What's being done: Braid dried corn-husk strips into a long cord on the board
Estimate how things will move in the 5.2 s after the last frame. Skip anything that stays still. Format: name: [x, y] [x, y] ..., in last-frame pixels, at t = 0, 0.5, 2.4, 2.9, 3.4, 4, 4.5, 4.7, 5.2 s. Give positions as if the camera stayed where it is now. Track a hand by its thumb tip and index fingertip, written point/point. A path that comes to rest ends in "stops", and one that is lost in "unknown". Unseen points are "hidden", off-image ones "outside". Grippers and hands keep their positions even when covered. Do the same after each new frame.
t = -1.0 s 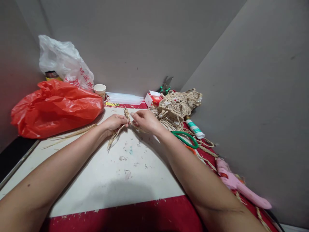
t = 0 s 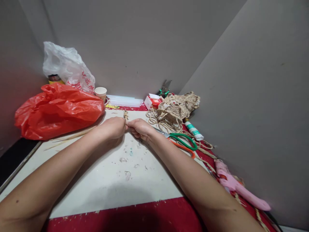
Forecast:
wide dried corn husk: [75, 136] [75, 136] [80, 144] [83, 117] [138, 140] [132, 148] [126, 142] [127, 142] [123, 145]
left hand: [128, 131]/[124, 132] [140, 154]/[133, 152] [114, 125]/[116, 120] unknown
right hand: [125, 124]/[129, 129] [128, 126]/[130, 127] [100, 137]/[98, 136] [106, 116]/[107, 116] [155, 122]/[156, 123] [136, 136]/[134, 131] [132, 128]/[128, 125] [133, 129]/[132, 128] [128, 130]/[128, 136]

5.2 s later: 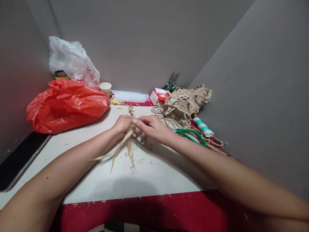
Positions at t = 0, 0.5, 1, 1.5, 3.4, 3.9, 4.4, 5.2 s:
wide dried corn husk: [128, 139] [134, 137] [137, 137] [136, 138] [153, 119] [125, 112] [88, 132] [88, 132]
thin corn-husk strip: hidden hidden hidden hidden hidden [160, 136] [140, 146] [148, 152]
right hand: [133, 124]/[133, 130] [138, 122]/[133, 112] [139, 128]/[140, 126] [138, 132]/[140, 132] [146, 125]/[148, 124] [136, 97]/[143, 103] [122, 113]/[124, 121] [134, 134]/[136, 142]

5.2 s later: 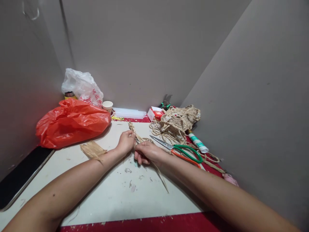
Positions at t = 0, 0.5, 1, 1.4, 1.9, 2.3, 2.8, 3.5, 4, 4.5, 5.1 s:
thin corn-husk strip: [148, 168] [153, 172] [175, 176] [172, 169] [160, 159] [158, 156] [154, 154] [156, 154] [158, 155] [158, 159] hidden
right hand: [135, 149]/[136, 157] [134, 146]/[134, 153] [149, 150]/[148, 157] [150, 142]/[147, 143] [145, 135]/[146, 136] [146, 128]/[144, 133] [139, 134]/[141, 135] [139, 134]/[139, 138] [139, 136]/[142, 141] [139, 138]/[138, 141] [137, 138]/[136, 144]

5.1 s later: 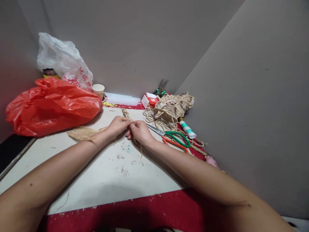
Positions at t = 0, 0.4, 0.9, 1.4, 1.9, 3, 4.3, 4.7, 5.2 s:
left hand: [133, 122]/[131, 129] [130, 120]/[129, 124] [129, 120]/[127, 124] [128, 121]/[129, 123] [127, 122]/[130, 124] [130, 131]/[133, 128] [129, 124]/[127, 128] stops
right hand: [129, 125]/[128, 131] [127, 126]/[129, 133] [126, 120]/[127, 124] [124, 116]/[131, 123] [127, 120]/[131, 125] [128, 124]/[136, 125] [129, 126]/[130, 129] stops

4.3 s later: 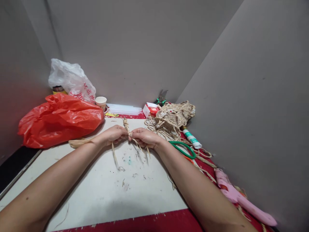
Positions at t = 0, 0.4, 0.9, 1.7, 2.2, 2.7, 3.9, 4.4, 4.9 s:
left hand: [130, 135]/[128, 139] [129, 137]/[129, 141] [130, 135]/[128, 138] [130, 136]/[128, 138] [130, 135]/[125, 136] [132, 134]/[130, 137] [130, 143]/[130, 144] unknown
right hand: [130, 137]/[131, 140] [128, 139]/[131, 143] [129, 137]/[132, 142] [128, 138]/[129, 144] [129, 138]/[129, 141] [132, 127]/[136, 135] [129, 138]/[136, 139] [130, 136]/[134, 138] [131, 135]/[134, 138]

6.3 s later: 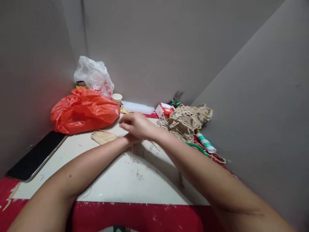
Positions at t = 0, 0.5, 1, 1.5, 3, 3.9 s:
wide dried corn husk: [104, 137] [105, 129] [158, 146] [149, 154] [150, 150] [149, 156]
right hand: [123, 125]/[121, 127] [106, 123]/[109, 124] [156, 136]/[159, 138] [147, 141]/[151, 143] [151, 138]/[155, 141] [145, 151]/[150, 152]

